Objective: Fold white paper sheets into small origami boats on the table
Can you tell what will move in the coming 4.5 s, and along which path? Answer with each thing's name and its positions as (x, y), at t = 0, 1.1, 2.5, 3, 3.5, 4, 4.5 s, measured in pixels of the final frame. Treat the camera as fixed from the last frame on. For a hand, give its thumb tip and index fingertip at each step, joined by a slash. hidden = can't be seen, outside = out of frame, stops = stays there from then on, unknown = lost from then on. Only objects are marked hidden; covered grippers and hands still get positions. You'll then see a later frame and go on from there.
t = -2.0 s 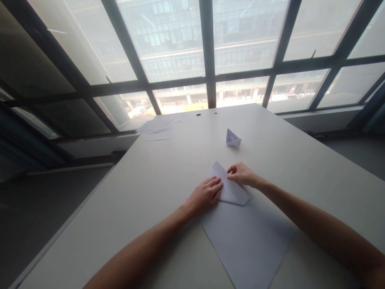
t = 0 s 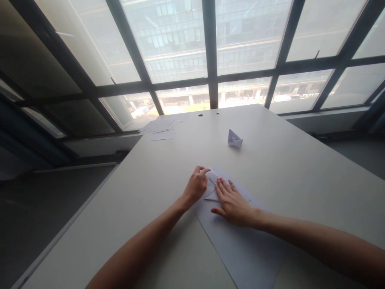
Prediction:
partly folded white paper: (220, 189) (221, 186) (222, 186) (218, 187) (218, 186) (219, 187) (218, 170)
flat white paper sheets: (242, 231) (249, 192) stops
left hand: (206, 176)/(213, 172) (217, 195)/(223, 181) (217, 195)/(225, 183) (212, 199)/(211, 180) (203, 185)/(208, 173) (205, 190)/(215, 188) (195, 163)/(197, 154)
right hand: (211, 211)/(214, 185) (231, 194)/(221, 185) (223, 193)/(228, 175) (218, 196)/(223, 178) (218, 196)/(223, 177) (219, 199)/(223, 177) (228, 175)/(227, 179)

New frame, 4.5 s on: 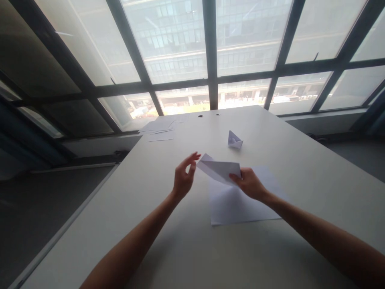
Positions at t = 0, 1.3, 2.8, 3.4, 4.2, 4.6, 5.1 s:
partly folded white paper: (220, 171) (222, 178) (221, 194) (222, 200) (222, 204) (221, 183) (216, 179)
left hand: (196, 164)/(199, 155) (207, 172)/(220, 169) (207, 193)/(211, 183) (208, 195)/(216, 186) (212, 200)/(217, 196) (199, 183)/(188, 161) (204, 165)/(204, 156)
right hand: (229, 177)/(228, 180) (228, 178)/(224, 176) (235, 183)/(235, 184) (237, 192)/(230, 189) (232, 200)/(231, 194) (234, 187)/(235, 183) (231, 190)/(232, 185)

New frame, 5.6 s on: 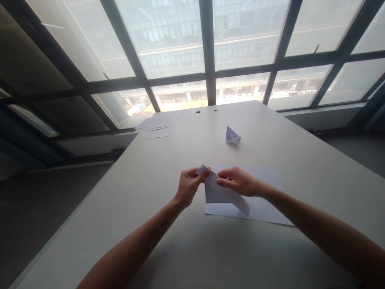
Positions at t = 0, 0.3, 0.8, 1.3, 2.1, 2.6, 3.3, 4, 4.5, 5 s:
partly folded white paper: (220, 192) (221, 197) (222, 198) (223, 191) (215, 180) (212, 182) (208, 188) (208, 191) (205, 188) (206, 187)
left hand: (209, 172)/(210, 171) (211, 175)/(213, 172) (211, 175)/(214, 177) (210, 174)/(210, 173) (204, 177)/(206, 176) (209, 180)/(208, 182) (213, 178)/(211, 182) (217, 179)/(218, 181) (212, 176)/(213, 179) (214, 177)/(215, 177)
right hand: (218, 185)/(221, 189) (216, 185)/(219, 191) (216, 187)/(224, 195) (219, 183)/(226, 191) (226, 179)/(236, 184) (223, 181)/(226, 184) (220, 178)/(219, 178) (217, 179)/(216, 180) (220, 173)/(218, 176) (216, 177)/(216, 179)

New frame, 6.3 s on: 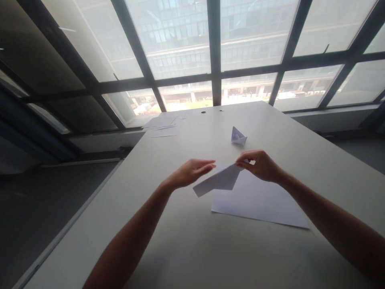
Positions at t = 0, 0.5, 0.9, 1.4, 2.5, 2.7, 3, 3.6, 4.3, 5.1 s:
partly folded white paper: (220, 179) (219, 191) (222, 181) (230, 184) (221, 155) (228, 158) (239, 160) (238, 166) (239, 168) (237, 162)
left hand: (212, 169)/(216, 167) (223, 183)/(217, 193) (223, 172)/(225, 180) (224, 176)/(226, 183) (205, 162)/(205, 162) (210, 165)/(211, 165) (212, 168)/(205, 163) (212, 168)/(215, 171) (216, 173)/(215, 171) (215, 169)/(216, 168)
right hand: (238, 164)/(237, 167) (237, 158)/(240, 164) (230, 163)/(226, 166) (234, 159)/(229, 171) (242, 158)/(239, 156) (233, 168)/(231, 165) (232, 167)/(233, 164) (230, 172)/(228, 170) (231, 171)/(229, 167) (231, 169)/(232, 165)

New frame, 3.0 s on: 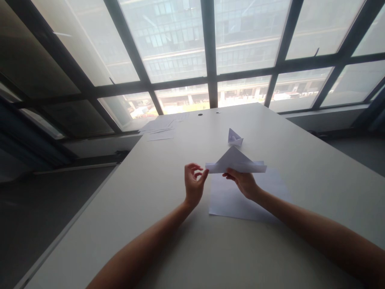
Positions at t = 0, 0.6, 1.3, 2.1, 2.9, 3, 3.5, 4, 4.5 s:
left hand: (208, 171)/(201, 166) (208, 171)/(211, 173) (212, 176)/(211, 173) (211, 172)/(212, 171) (218, 177)/(221, 175) (218, 177)/(221, 175) (215, 175)/(219, 175) (218, 177)/(217, 177) (219, 178)/(220, 180)
right hand: (228, 169)/(229, 166) (226, 174)/(224, 172) (227, 173)/(225, 169) (227, 171)/(228, 167) (222, 175)/(221, 175) (222, 175)/(221, 175) (222, 176)/(222, 175) (219, 179)/(218, 176) (219, 182)/(218, 180)

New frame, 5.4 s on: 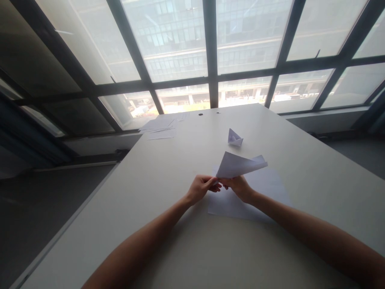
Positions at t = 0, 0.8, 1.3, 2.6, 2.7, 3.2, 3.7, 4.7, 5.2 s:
left hand: (218, 177)/(222, 185) (221, 182)/(219, 171) (214, 174)/(216, 173) (218, 178)/(218, 177) (219, 178)/(217, 179) (216, 176)/(216, 175) (217, 176)/(216, 177) (217, 175)/(220, 179) (218, 178)/(219, 182)
right hand: (219, 180)/(222, 182) (223, 176)/(224, 177) (222, 177)/(222, 178) (221, 176)/(221, 177) (220, 176)/(220, 177) (223, 173)/(222, 173) (224, 172)/(223, 173) (221, 175)/(221, 176) (220, 177)/(221, 177)

